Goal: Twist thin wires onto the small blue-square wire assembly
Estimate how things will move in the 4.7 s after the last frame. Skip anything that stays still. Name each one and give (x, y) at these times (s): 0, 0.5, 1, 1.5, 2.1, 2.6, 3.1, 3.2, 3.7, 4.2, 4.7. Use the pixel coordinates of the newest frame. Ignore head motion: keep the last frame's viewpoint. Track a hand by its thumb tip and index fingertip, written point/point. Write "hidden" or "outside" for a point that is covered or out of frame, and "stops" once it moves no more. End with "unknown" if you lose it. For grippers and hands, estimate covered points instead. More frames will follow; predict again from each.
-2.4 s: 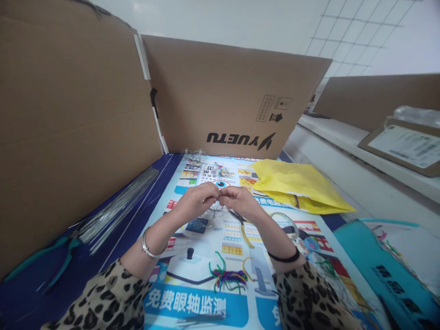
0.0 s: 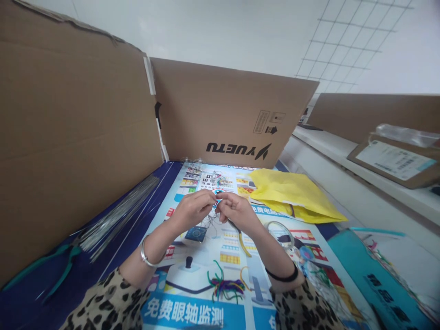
silver wire assembly: (213, 214) (217, 216) (214, 217) (214, 219) (214, 220) (214, 221) (213, 220) (213, 220) (214, 221) (210, 218) (202, 213)
left hand: (210, 203)/(214, 208) (205, 195)/(206, 199) (205, 198)/(202, 204) (214, 201)/(212, 208) (209, 207)/(215, 212) (209, 209)/(215, 214) (212, 207)/(212, 207) (210, 207)/(212, 208) (211, 205)/(212, 209) (201, 197)/(203, 202) (201, 195)/(199, 194)
right hand: (219, 207)/(216, 199) (225, 202)/(223, 202) (223, 203)/(222, 205) (221, 209)/(221, 212) (222, 208)/(219, 211) (220, 206)/(216, 209) (221, 213)/(216, 214) (220, 212)/(216, 214) (219, 208)/(214, 210) (227, 207)/(223, 209) (228, 199)/(227, 202)

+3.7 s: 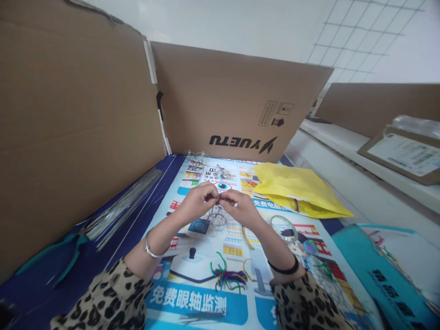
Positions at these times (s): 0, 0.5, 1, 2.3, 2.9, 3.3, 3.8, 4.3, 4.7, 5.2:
silver wire assembly: (218, 214) (213, 211) (206, 206) (219, 218) (218, 212) (218, 212) (219, 214) (222, 214) (225, 216) (229, 217)
short red string: hidden hidden hidden hidden (245, 238) (242, 223) (223, 204) (226, 205) (231, 205) (234, 204)
left hand: (214, 198)/(215, 203) (204, 191)/(206, 195) (204, 188)/(203, 187) (225, 206)/(220, 205) (218, 201)/(217, 202) (212, 202)/(211, 205) (212, 221)/(211, 217) (210, 217)/(211, 219) (209, 215)/(211, 217) (212, 215)/(213, 211)
right hand: (223, 202)/(218, 203) (231, 201)/(227, 202) (232, 193)/(230, 195) (250, 268)/(249, 271) (249, 241)/(252, 242) (246, 231)/(243, 229) (228, 207)/(224, 206) (232, 205)/(231, 205) (234, 203)/(234, 204) (239, 201)/(238, 203)

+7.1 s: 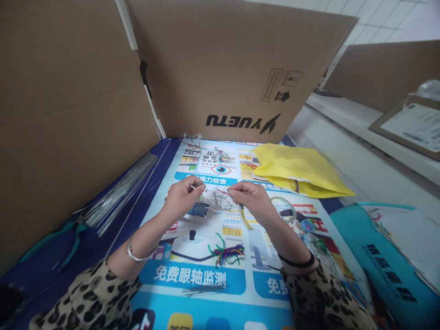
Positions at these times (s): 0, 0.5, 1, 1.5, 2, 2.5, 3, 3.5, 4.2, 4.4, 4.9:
silver wire assembly: (216, 199) (217, 201) (221, 193) (224, 194) (225, 194) (225, 194) (224, 196) (224, 194) stops
left hand: (204, 187)/(203, 190) (204, 185)/(204, 194) (207, 193)/(213, 194) (212, 203)/(220, 200) (211, 203)/(219, 200) (210, 198)/(216, 196) (208, 194)/(212, 193) (208, 195)/(212, 195) (207, 199)/(214, 196) stops
right hand: (229, 192)/(229, 194) (229, 192)/(230, 194) (236, 184)/(235, 186) (238, 183)/(236, 185) (238, 184)/(236, 186) (237, 184)/(237, 187) stops

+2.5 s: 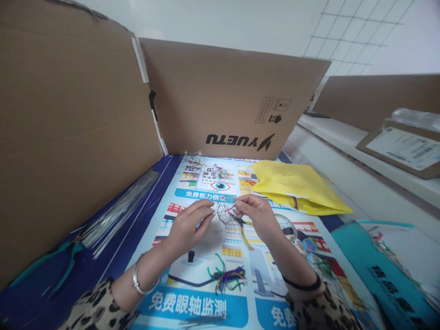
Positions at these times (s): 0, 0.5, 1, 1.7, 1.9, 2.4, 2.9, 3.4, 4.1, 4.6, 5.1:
silver wire assembly: (224, 212) (224, 214) (224, 212) (223, 211) (223, 211) (223, 209) (220, 208) (217, 209) (216, 209) stops
short red string: (230, 207) (229, 209) (229, 209) (228, 207) (228, 207) (229, 205) (225, 206) (219, 214) (218, 217) stops
left hand: (210, 216)/(215, 214) (208, 212)/(212, 211) (208, 213)/(212, 213) (207, 217)/(214, 213) (207, 218)/(214, 215) (204, 219)/(212, 214) (203, 218)/(211, 213) (203, 226)/(209, 221) (203, 226)/(208, 223) (204, 225)/(204, 220) (205, 224)/(208, 221)
right hand: (236, 202)/(236, 204) (235, 204)/(235, 206) (235, 204)/(234, 207) (235, 204)/(235, 206) (234, 204)/(235, 205) (234, 205)/(234, 205) (231, 206)/(231, 207) (226, 213)/(225, 215) (224, 217)/(223, 221) (223, 220)/(221, 224) (223, 218)/(220, 219)

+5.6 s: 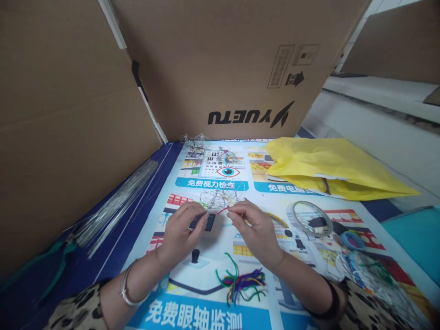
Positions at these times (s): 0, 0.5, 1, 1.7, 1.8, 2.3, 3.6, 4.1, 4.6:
left hand: (205, 216)/(208, 214) (203, 216)/(207, 215) (203, 215)/(206, 216) (201, 213)/(204, 215) (201, 213)/(204, 214) (201, 213)/(203, 214) (202, 217)/(205, 216) (200, 214)/(204, 214) (200, 204)/(201, 203)
right hand: (232, 214)/(228, 213) (234, 219)/(230, 221) (233, 217)/(228, 218) (233, 216)/(228, 217) (232, 217)/(227, 217) (230, 221)/(225, 221) (228, 227)/(221, 226) (232, 221)/(226, 221) (232, 213)/(231, 215)

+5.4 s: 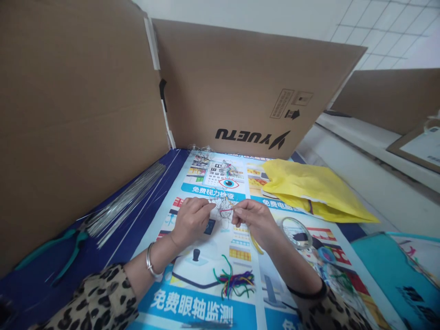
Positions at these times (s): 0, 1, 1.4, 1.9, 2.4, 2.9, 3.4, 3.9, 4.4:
right hand: (236, 210)/(236, 212) (237, 210)/(237, 212) (237, 210)/(237, 212) (239, 208)/(238, 210) (244, 203)/(245, 206) (240, 199)/(240, 200) stops

